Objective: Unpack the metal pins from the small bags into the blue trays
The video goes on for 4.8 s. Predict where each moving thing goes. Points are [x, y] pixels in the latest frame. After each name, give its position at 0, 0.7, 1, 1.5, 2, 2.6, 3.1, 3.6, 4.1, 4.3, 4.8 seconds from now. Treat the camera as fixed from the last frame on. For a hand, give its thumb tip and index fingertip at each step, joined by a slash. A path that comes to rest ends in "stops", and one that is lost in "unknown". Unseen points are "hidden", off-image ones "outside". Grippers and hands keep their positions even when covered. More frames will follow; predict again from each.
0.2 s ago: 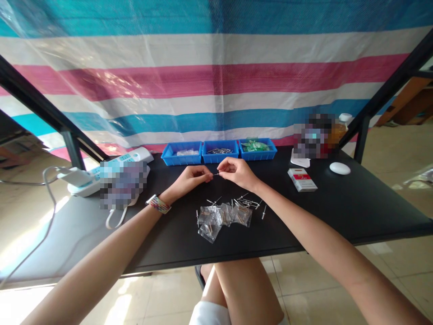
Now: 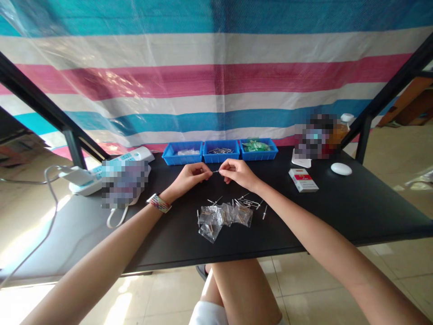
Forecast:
metal pin: [219, 200] [219, 200] [219, 200] [219, 200] [216, 202] [211, 177] [214, 173] [216, 172] [216, 174] [216, 174] hidden
left hand: [215, 174]/[211, 178] [212, 172]/[210, 178] [213, 176]/[211, 177] [207, 171]/[207, 169] [208, 172]/[208, 170] [207, 172]/[209, 171] [212, 172]/[212, 179] [213, 176]/[209, 177] [214, 175]/[210, 179] [214, 177]/[210, 177] [209, 169]/[208, 167]
right hand: [218, 173]/[222, 172] [217, 175]/[221, 173] [218, 174]/[223, 172] [224, 161]/[224, 156] [219, 204]/[216, 204] [219, 185]/[213, 180] [216, 173]/[218, 172] [217, 171]/[222, 171] [215, 174]/[221, 173] [216, 175]/[222, 173] [225, 160]/[226, 155]

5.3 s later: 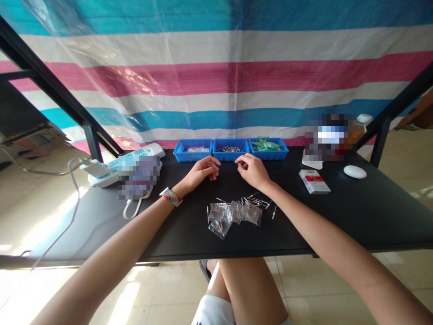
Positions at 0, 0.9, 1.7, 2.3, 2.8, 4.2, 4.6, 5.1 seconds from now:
small clear plastic bag: [216, 211] [216, 211] [216, 211] [216, 211] [216, 211] [221, 172] [220, 167] [225, 171]
metal pin: [220, 199] [223, 174] [224, 169] [226, 169] [241, 150] hidden hidden hidden
left hand: [220, 170]/[220, 166] [220, 166]/[222, 171] [222, 167]/[219, 173] [223, 172]/[219, 173] [220, 167]/[219, 170] [225, 171]/[218, 175] [218, 160]/[221, 175] [223, 170]/[219, 166]
right hand: [240, 166]/[235, 165] [224, 173]/[228, 174] [227, 170]/[232, 168] [229, 170]/[234, 169] [242, 151]/[240, 150] [222, 174]/[227, 172] [226, 170]/[226, 171] [235, 171]/[224, 169]

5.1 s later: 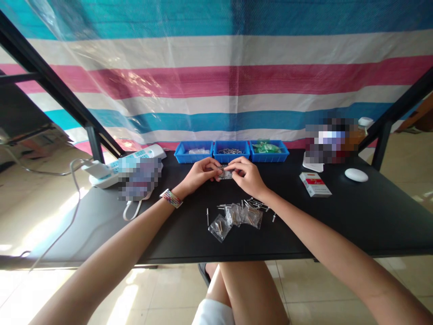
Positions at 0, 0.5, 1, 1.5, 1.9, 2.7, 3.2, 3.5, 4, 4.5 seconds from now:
small clear plastic bag: [225, 173] [200, 149] [200, 150] hidden hidden hidden hidden hidden hidden hidden
metal pin: hidden hidden hidden [225, 199] [225, 176] [225, 172] [225, 171] [225, 173] hidden hidden
left hand: [223, 172]/[220, 168] [199, 148]/[191, 151] [197, 152]/[192, 152] [201, 156]/[198, 157] [217, 164]/[218, 176] [223, 172]/[218, 176] [222, 173]/[218, 177] [223, 176]/[218, 177] [220, 172]/[218, 175] [220, 172]/[218, 177]
right hand: [235, 173]/[225, 171] [221, 200]/[223, 200] [224, 203]/[221, 206] [229, 198]/[227, 198] [229, 175]/[234, 173] [229, 173]/[232, 172] [229, 173]/[232, 172] [229, 174]/[233, 172] [235, 168]/[234, 168] [226, 201]/[227, 202]

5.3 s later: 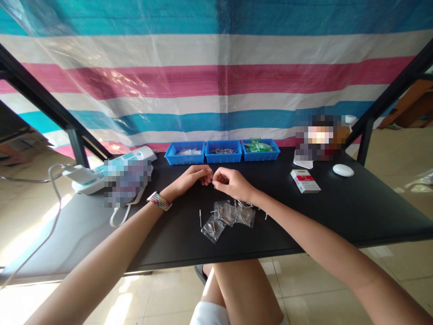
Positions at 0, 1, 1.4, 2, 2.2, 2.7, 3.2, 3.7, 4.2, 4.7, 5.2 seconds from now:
small clear plastic bag: [222, 209] [222, 209] [222, 209] [222, 209] [222, 209] [222, 209] [216, 201] [215, 172] [214, 175] [190, 152] hidden
metal pin: [213, 181] [217, 173] [217, 173] [216, 173] [226, 152] hidden hidden hidden hidden hidden hidden
metal pin: hidden hidden hidden hidden hidden hidden hidden hidden hidden [214, 202] [213, 181]
left hand: [214, 171]/[210, 181] [213, 173]/[211, 177] [214, 172]/[211, 178] [214, 174]/[211, 176] [212, 169]/[210, 175] [212, 171]/[211, 176] [213, 172]/[212, 177] [220, 179]/[214, 179] [215, 170]/[216, 179] [191, 150]/[192, 153] [193, 155]/[195, 147]
right hand: [213, 185]/[215, 185] [216, 174]/[222, 173] [218, 173]/[222, 172] [218, 171]/[225, 171] [228, 157]/[230, 155] [228, 193]/[225, 193] [223, 201]/[226, 197] [219, 173]/[222, 172] [220, 175]/[217, 177] [215, 203]/[218, 201] [218, 185]/[215, 185]

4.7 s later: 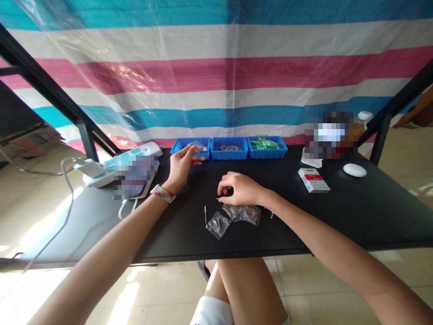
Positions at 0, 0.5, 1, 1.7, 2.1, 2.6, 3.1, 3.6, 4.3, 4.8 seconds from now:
small clear plastic bag: [232, 211] [232, 211] [232, 211] [232, 211] [232, 211] [232, 207] [226, 196] [223, 172] [217, 157] [199, 145]
metal pin: [219, 198] [219, 177] [222, 167] [224, 168] [237, 149] hidden hidden hidden hidden hidden
left hand: [197, 145]/[198, 149] [199, 150]/[201, 142] [221, 168]/[218, 176] [221, 169]/[217, 171] [219, 166]/[216, 166] [218, 169]/[218, 168] [220, 167]/[219, 171] [225, 175]/[217, 174] [213, 157]/[211, 158] [189, 146]/[185, 138]
right hand: [221, 200]/[223, 198] [223, 182]/[221, 181] [226, 167]/[227, 167] [226, 168]/[231, 167] [238, 153]/[237, 149] [234, 200]/[234, 196] [227, 196]/[230, 192] [221, 174]/[224, 171] [231, 179]/[229, 174] [241, 194]/[239, 194]

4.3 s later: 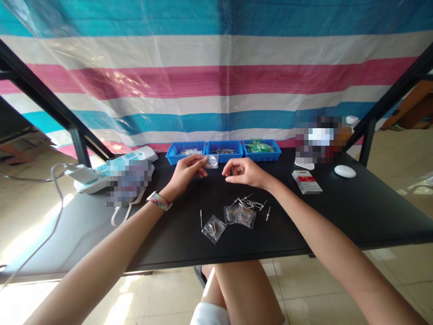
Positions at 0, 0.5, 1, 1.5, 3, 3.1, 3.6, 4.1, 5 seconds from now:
small clear plastic bag: [212, 162] [194, 150] hidden hidden hidden hidden hidden hidden hidden
metal pin: hidden [228, 198] [219, 176] [219, 172] hidden hidden hidden hidden hidden
metal pin: [201, 218] [201, 218] [201, 218] [201, 218] [200, 219] [200, 219] [201, 214] [218, 174] [220, 173]
left hand: [208, 161]/[207, 162] [184, 151]/[180, 142] [220, 175]/[216, 186] [217, 172]/[215, 179] [209, 164]/[208, 168] [209, 165]/[209, 168] [212, 167]/[213, 170] [216, 170]/[214, 181] [219, 175]/[214, 177]
right hand: [227, 183]/[224, 178] [236, 198]/[235, 198] [221, 179]/[223, 176] [222, 175]/[225, 173] [204, 209]/[200, 213] [207, 204]/[205, 209] [205, 212]/[204, 216] [219, 179]/[222, 174] [223, 173]/[227, 171]

